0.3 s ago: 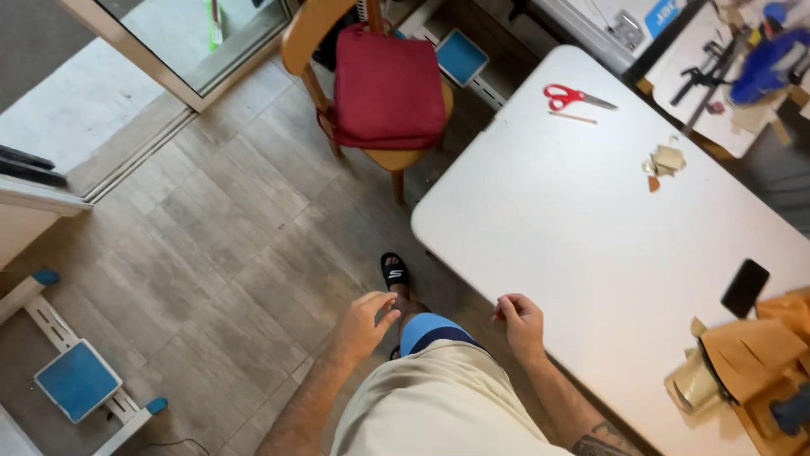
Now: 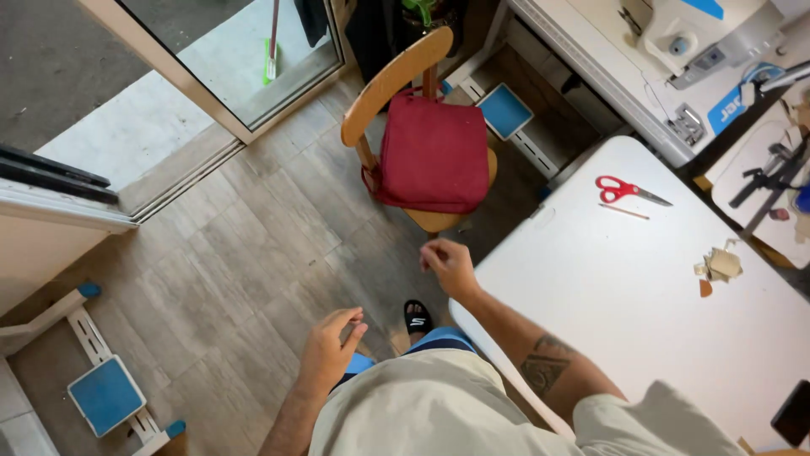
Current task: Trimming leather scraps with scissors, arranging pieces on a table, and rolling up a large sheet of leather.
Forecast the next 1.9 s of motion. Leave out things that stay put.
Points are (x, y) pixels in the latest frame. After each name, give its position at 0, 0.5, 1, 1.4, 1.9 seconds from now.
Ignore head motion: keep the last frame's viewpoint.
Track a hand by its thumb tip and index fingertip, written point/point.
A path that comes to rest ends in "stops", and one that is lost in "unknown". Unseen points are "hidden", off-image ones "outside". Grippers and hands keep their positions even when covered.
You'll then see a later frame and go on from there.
large black leather sheet with grey backing: (370, 34) (370, 34) (370, 34) outside outside
left hand: (364, 325)/(361, 310) (257, 153)/(264, 148) (209, 12)/(216, 12) outside outside
right hand: (423, 249)/(422, 258) (327, 26)/(326, 33) outside outside outside

